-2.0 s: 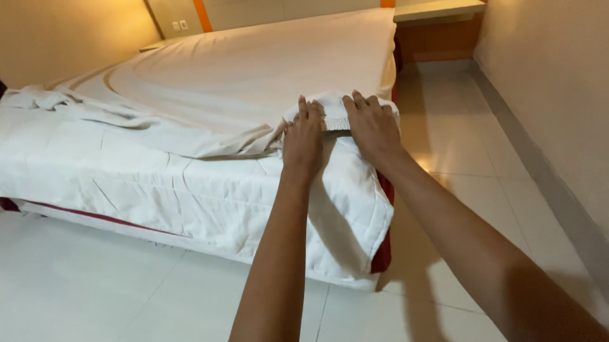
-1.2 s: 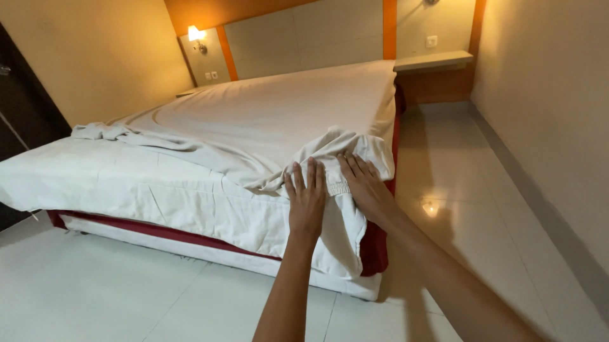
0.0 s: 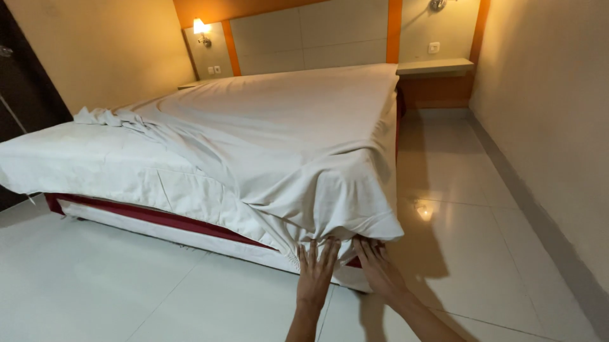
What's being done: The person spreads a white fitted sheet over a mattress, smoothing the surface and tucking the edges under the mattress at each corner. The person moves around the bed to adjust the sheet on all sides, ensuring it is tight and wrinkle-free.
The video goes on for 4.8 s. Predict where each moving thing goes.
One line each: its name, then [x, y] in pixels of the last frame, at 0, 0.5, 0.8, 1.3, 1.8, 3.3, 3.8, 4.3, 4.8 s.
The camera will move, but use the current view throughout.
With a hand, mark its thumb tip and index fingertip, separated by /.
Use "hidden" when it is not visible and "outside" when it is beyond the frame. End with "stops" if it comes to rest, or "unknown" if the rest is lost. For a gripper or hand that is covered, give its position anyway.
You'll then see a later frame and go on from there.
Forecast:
white fitted sheet: [284, 128] [283, 129] [281, 127] [276, 128] [269, 126] [263, 96] stops
left hand: [325, 271]/[336, 241] [326, 204]/[321, 183] [315, 182]/[320, 158] [324, 197]/[326, 180] [324, 197]/[329, 169] [319, 160]/[311, 147] [273, 157]/[267, 142] [281, 117]/[273, 101] [237, 31]/[224, 35]
right hand: [368, 265]/[359, 240] [334, 190]/[350, 162] [347, 178]/[341, 155] [360, 184]/[341, 164] [362, 196]/[344, 175] [323, 144]/[321, 138] [314, 130]/[316, 120] [323, 103]/[324, 97] [259, 26]/[268, 31]

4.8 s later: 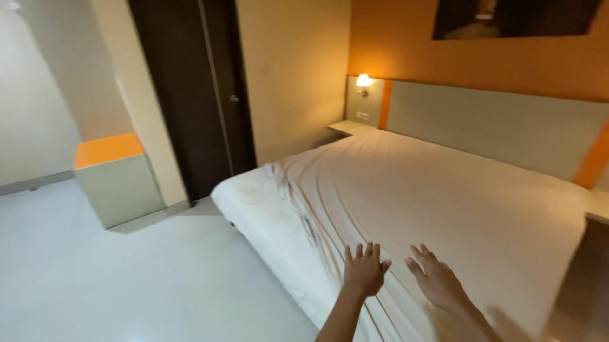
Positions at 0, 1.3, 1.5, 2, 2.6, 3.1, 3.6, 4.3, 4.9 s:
white fitted sheet: [423, 209] [423, 209] [423, 209] [423, 209] [423, 209] [423, 209] [314, 169] [300, 180] [285, 193]
left hand: [388, 260]/[374, 242] [262, 179]/[259, 165] [249, 160]/[248, 149] [247, 139]/[249, 131] [251, 148]/[258, 139] [273, 188]/[281, 181] [282, 204]/[289, 194] [276, 203]/[281, 200] [261, 209]/[266, 207]
right hand: [407, 262]/[412, 247] [281, 163]/[289, 156] [266, 151]/[276, 143] [263, 142]/[276, 135] [266, 147]/[280, 144] [279, 188]/[292, 182] [287, 208]/[297, 199] [285, 209]/[289, 201] [270, 216]/[275, 210]

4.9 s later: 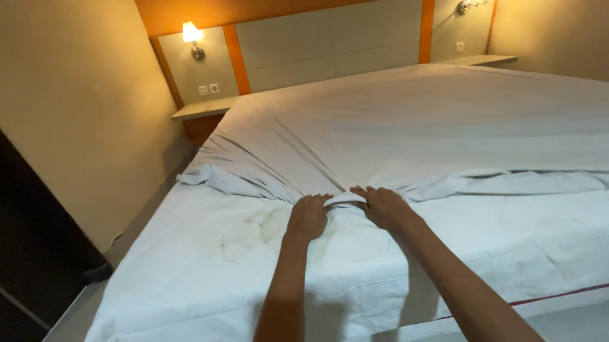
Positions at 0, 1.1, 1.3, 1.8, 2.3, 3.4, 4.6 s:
white fitted sheet: [381, 131] [366, 124] [368, 119] [367, 118] [371, 124] [385, 134] [365, 113]
left hand: [326, 207]/[332, 197] [314, 147]/[318, 146] [322, 153]/[322, 148] [334, 163]/[336, 144] [318, 167]/[317, 155] [305, 211]/[312, 194] [335, 153]/[345, 138]
right hand: [358, 203]/[354, 188] [354, 142]/[360, 146] [356, 152]/[359, 143] [352, 167]/[350, 145] [352, 168]/[349, 149] [357, 220]/[352, 203] [350, 158]/[352, 134]

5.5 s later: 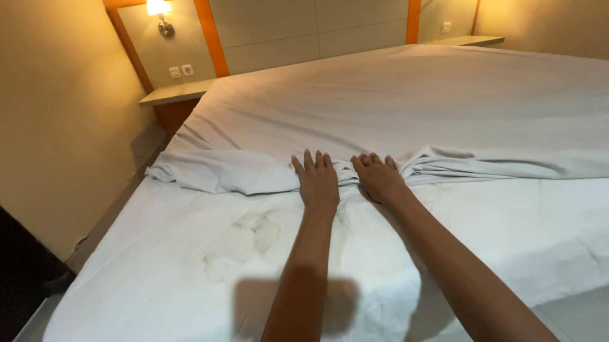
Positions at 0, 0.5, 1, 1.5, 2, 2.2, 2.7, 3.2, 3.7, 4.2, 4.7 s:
white fitted sheet: [371, 109] [380, 117] [369, 113] [387, 137] [396, 149] [368, 130] [368, 130] [368, 130] [368, 130] [368, 130] [376, 124]
left hand: [327, 177]/[324, 151] [321, 210]/[321, 184] [315, 233]/[317, 197] [320, 269]/[320, 230] [313, 288]/[316, 242] [307, 297]/[318, 249] [214, 253]/[200, 216] [212, 249]/[199, 220] [200, 244]/[191, 216] [201, 212]/[191, 187] [242, 180]/[243, 159]
right hand: [366, 180]/[357, 158] [371, 221]/[355, 184] [371, 232]/[349, 192] [374, 259]/[346, 224] [394, 287]/[350, 239] [376, 294]/[348, 247] [230, 294]/[232, 236] [235, 232]/[240, 195] [229, 248]/[225, 207] [223, 220]/[220, 183] [264, 199]/[269, 169]

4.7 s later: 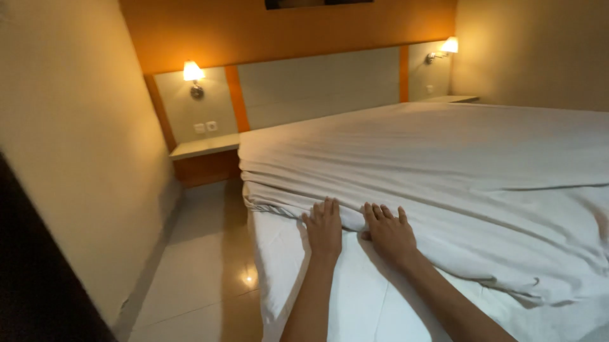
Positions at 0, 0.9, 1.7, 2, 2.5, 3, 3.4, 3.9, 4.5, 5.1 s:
white fitted sheet: [414, 166] [405, 166] [412, 165] [406, 169] [409, 157] [414, 173] [411, 168] [403, 165] [399, 162] [397, 161]
left hand: [334, 220]/[333, 199] [338, 191]/[340, 192] [356, 218]/[361, 198] [344, 204]/[349, 190] [335, 235]/[344, 221] [302, 281]/[322, 256] [291, 288]/[316, 261] [325, 219]/[329, 205] [326, 212]/[327, 206] [325, 221]/[330, 209]
right hand: [368, 236]/[370, 206] [386, 189]/[378, 192] [364, 219]/[366, 201] [363, 220]/[357, 199] [362, 238]/[353, 220] [346, 289]/[329, 266] [339, 289]/[323, 268] [359, 218]/[358, 217] [345, 233]/[339, 204] [349, 231]/[346, 214]

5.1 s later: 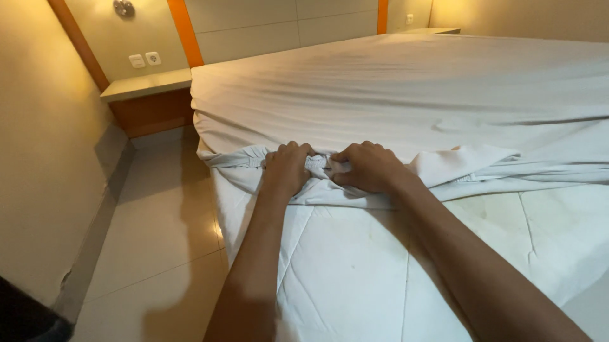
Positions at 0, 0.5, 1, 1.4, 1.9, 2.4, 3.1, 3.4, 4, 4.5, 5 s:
white fitted sheet: [381, 100] [387, 105] [400, 100] [372, 104] [381, 126] [424, 131] [435, 201] [378, 219] [355, 226] [389, 212] [379, 213]
left hand: [305, 169]/[311, 155] [306, 160]/[308, 145] [300, 163]/[303, 148] [287, 193]/[296, 169] [248, 240]/[275, 206] [284, 249]/[296, 222] outside/[237, 323] outside outside/[241, 330] outside outside
right hand: [337, 180]/[332, 160] [343, 161]/[338, 134] [343, 156]/[348, 139] [346, 185]/[337, 165] [333, 231]/[320, 203] [328, 267]/[306, 230] outside/[265, 328] outside outside outside/[351, 324] outside/[311, 322]

